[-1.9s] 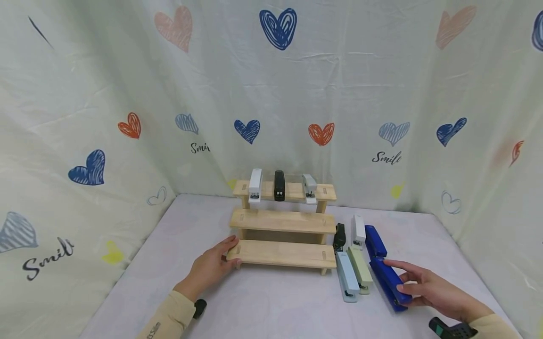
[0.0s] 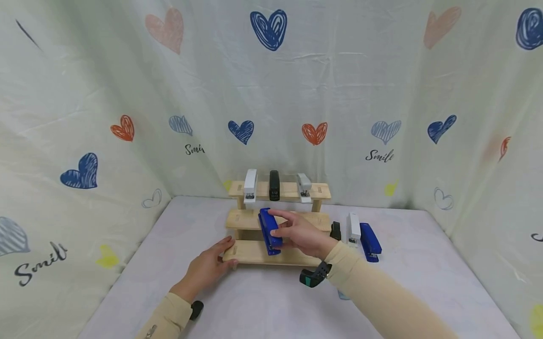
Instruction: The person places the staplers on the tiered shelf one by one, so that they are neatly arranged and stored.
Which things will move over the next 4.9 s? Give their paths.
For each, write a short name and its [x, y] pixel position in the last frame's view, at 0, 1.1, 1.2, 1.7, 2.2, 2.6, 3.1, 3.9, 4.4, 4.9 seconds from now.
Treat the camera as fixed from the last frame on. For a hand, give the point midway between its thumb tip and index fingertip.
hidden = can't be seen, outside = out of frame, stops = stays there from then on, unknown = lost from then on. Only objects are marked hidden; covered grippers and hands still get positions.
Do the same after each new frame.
blue stapler: [270, 232] [249, 224] stops
right hand: [267, 223] [246, 218] [245, 218] [244, 218] [244, 217] [250, 216] [294, 223] [370, 233] [376, 235] [372, 238]

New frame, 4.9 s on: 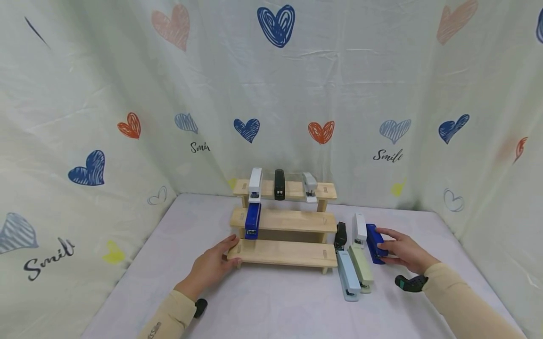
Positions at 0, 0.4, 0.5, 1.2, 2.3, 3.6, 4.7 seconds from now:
blue stapler: [376, 243] [375, 243] [376, 243] [375, 243] [377, 244] [362, 237] [301, 232]
right hand: [378, 240] [377, 241] [377, 241] [377, 241] [379, 241] [363, 233] [300, 225]

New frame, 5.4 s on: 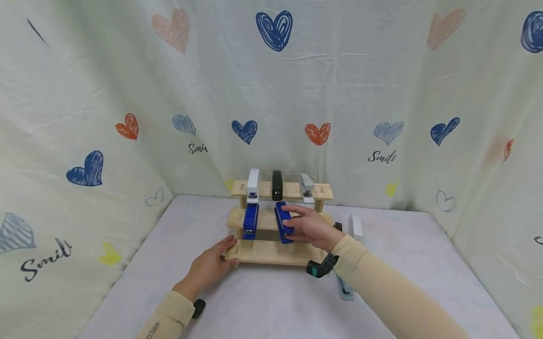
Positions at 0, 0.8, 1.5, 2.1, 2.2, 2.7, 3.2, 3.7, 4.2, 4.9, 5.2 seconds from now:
right hand: [280, 217] [274, 218] [274, 217] [274, 217] [274, 217] [274, 217] [276, 217] [317, 218] [360, 222] [359, 228] [358, 229]

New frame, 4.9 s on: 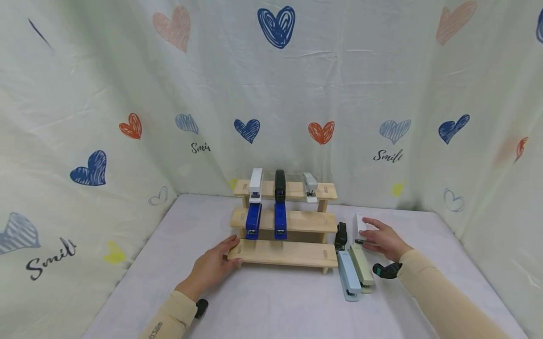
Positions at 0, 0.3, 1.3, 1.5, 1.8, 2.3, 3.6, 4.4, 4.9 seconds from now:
white stapler: [360, 229] [359, 229] [360, 228] [363, 230] [369, 235] [376, 240] [357, 228] [323, 229] [313, 225]
right hand: [364, 229] [362, 229] [364, 230] [367, 230] [373, 232] [381, 238] [361, 227] [325, 225] [313, 218]

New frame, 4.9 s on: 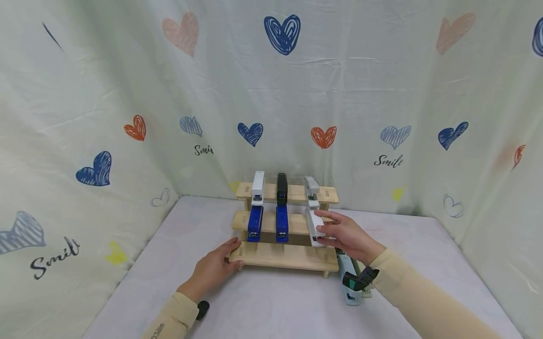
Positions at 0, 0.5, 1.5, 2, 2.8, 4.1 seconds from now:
right hand: [315, 221] [313, 221] [313, 220] [313, 219] [314, 220] [372, 258]

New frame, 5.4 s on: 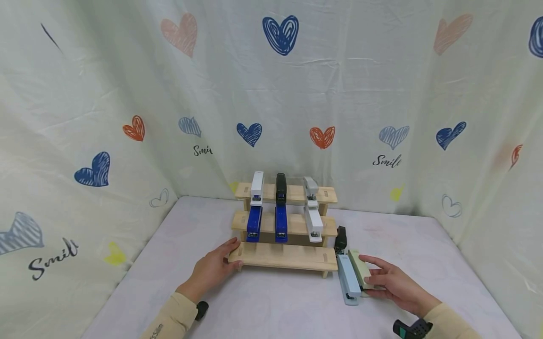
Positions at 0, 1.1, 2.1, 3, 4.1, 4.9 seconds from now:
pale green stapler: [361, 270] [361, 270] [363, 266] [349, 266] [267, 271] [253, 264]
right hand: [363, 272] [362, 272] [367, 265] [350, 262] [266, 267] [251, 261]

